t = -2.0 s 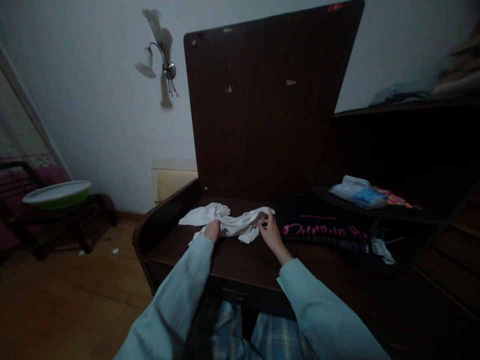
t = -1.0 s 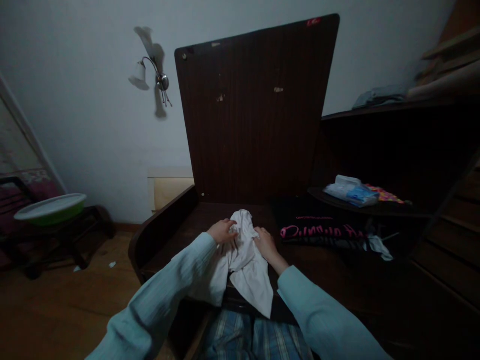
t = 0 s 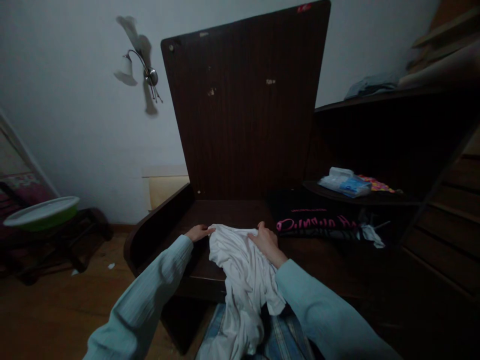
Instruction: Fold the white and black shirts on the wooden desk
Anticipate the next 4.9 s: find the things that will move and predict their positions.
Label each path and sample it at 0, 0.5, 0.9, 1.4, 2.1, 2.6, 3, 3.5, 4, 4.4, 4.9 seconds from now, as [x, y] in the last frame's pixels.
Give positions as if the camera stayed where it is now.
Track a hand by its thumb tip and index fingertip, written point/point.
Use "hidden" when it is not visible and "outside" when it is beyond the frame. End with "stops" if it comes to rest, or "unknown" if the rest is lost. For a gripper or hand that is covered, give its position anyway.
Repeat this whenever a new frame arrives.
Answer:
white T-shirt: [243, 280] [249, 273] [263, 256] [255, 240] [237, 259] [237, 274] [233, 276] [227, 276] [229, 277] stops
left hand: [214, 233]/[209, 232] [217, 229]/[219, 226] [208, 229]/[208, 223] [187, 192]/[187, 196] [180, 182]/[183, 183] [221, 239]/[221, 232] [205, 238]/[197, 242] [206, 237]/[202, 229] [221, 233]/[218, 224] [201, 224]/[202, 220] [187, 232]/[184, 220]
right hand: [250, 235]/[258, 228] [267, 236]/[275, 240] [285, 201]/[284, 196] [302, 178]/[303, 180] [285, 171]/[283, 175] [245, 239]/[244, 230] [233, 245]/[234, 234] [236, 233]/[243, 224] [228, 235]/[229, 225] [234, 229]/[240, 220] [235, 232]/[238, 222]

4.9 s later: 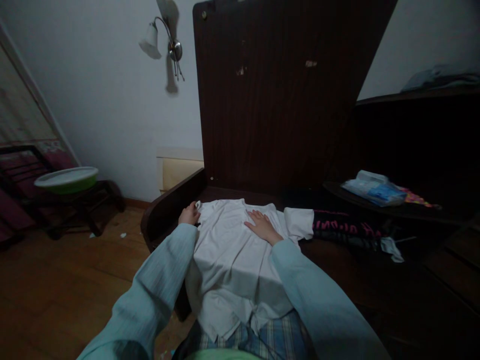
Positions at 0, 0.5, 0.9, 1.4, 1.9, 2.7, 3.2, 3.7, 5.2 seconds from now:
left hand: [198, 215]/[196, 204] [187, 209]/[188, 204] [213, 204]/[214, 199] [200, 226]/[202, 221] [193, 224]/[197, 224] [229, 218]/[227, 222] [222, 223]/[220, 216] [211, 210]/[210, 206] [207, 214]/[200, 209]
right hand: [246, 222]/[249, 213] [245, 224]/[248, 216] [246, 224]/[247, 216] [246, 224]/[247, 216] [246, 224]/[247, 217] [246, 224]/[246, 217] [246, 223]/[246, 216] [224, 222]/[224, 213] [288, 210]/[290, 210]

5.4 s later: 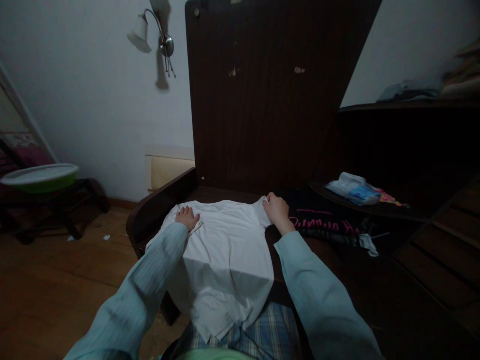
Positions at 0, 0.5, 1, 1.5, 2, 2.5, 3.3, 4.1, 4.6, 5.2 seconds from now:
white T-shirt: [221, 260] [220, 260] [219, 261] [219, 261] [220, 262] [217, 263] [219, 260] [228, 262] stops
right hand: [265, 202]/[265, 202] [249, 210]/[250, 215] [241, 231]/[238, 233] [258, 209]/[253, 211] [231, 231]/[228, 225] [220, 235]/[221, 221] [232, 225]/[237, 216] [248, 228]/[254, 218] [247, 210]/[245, 210] [240, 216]/[240, 210]

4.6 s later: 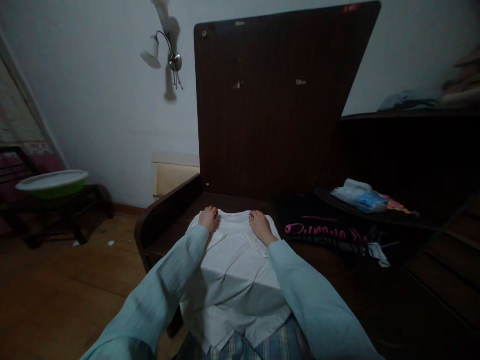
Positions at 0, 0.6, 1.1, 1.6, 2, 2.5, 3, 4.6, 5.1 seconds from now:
left hand: [216, 216]/[216, 216] [222, 219]/[225, 218] [222, 220]/[224, 216] [222, 219]/[219, 215] [221, 220]/[218, 211] [222, 251]/[216, 236] [225, 237]/[219, 225] unknown
right hand: [252, 217]/[250, 217] [245, 223]/[244, 217] [243, 224]/[245, 216] [243, 224]/[245, 217] [250, 219]/[249, 213] [249, 253]/[252, 240] [249, 238]/[253, 228] [220, 227]/[218, 219] [239, 236]/[238, 228]

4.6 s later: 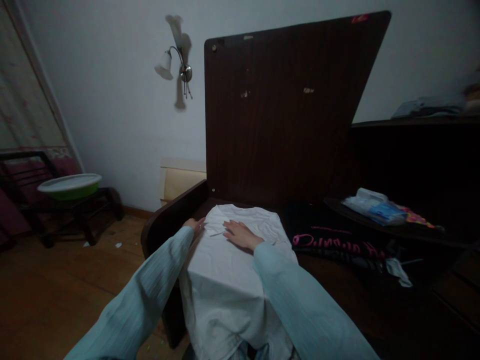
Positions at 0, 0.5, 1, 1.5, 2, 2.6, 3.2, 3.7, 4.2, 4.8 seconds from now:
white T-shirt: [234, 274] [234, 274] [237, 276] [238, 273] [240, 274] [238, 274] [239, 273] [243, 273] [240, 275] [244, 275]
right hand: [225, 233]/[223, 224] [244, 243]/[243, 235] [297, 268]/[304, 274] [296, 261]/[303, 260] [299, 261]/[303, 255] [296, 265]/[298, 256] [301, 288]/[302, 269] [312, 277]/[309, 267] [308, 273]/[302, 265] [314, 288]/[307, 275]

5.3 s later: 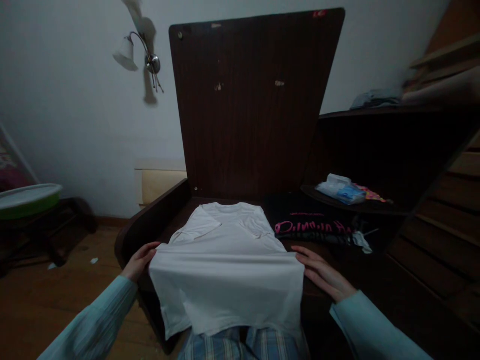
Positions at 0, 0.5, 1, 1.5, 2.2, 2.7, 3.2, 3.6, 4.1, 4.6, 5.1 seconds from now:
white T-shirt: [227, 264] [228, 265] [231, 268] [234, 271] [226, 270] [231, 270] [231, 273] [231, 273] [238, 271] [238, 272] [239, 275]
left hand: [159, 250]/[160, 246] [164, 257]/[163, 254] [163, 260]/[160, 259] [190, 251]/[193, 241] [186, 235]/[179, 237] [215, 231]/[215, 228] [191, 270]/[187, 267] [183, 259]/[183, 260] [221, 284]/[221, 275] [216, 271]/[213, 254] [208, 261]/[208, 265]
right hand: [297, 257]/[293, 250] [296, 273]/[292, 264] [298, 268]/[299, 268] [267, 258]/[263, 250] [215, 228]/[212, 225] [214, 216]/[213, 221] [213, 225]/[217, 209] [214, 219]/[213, 210] [224, 222]/[221, 209] [219, 230]/[222, 222] [217, 233]/[221, 225]

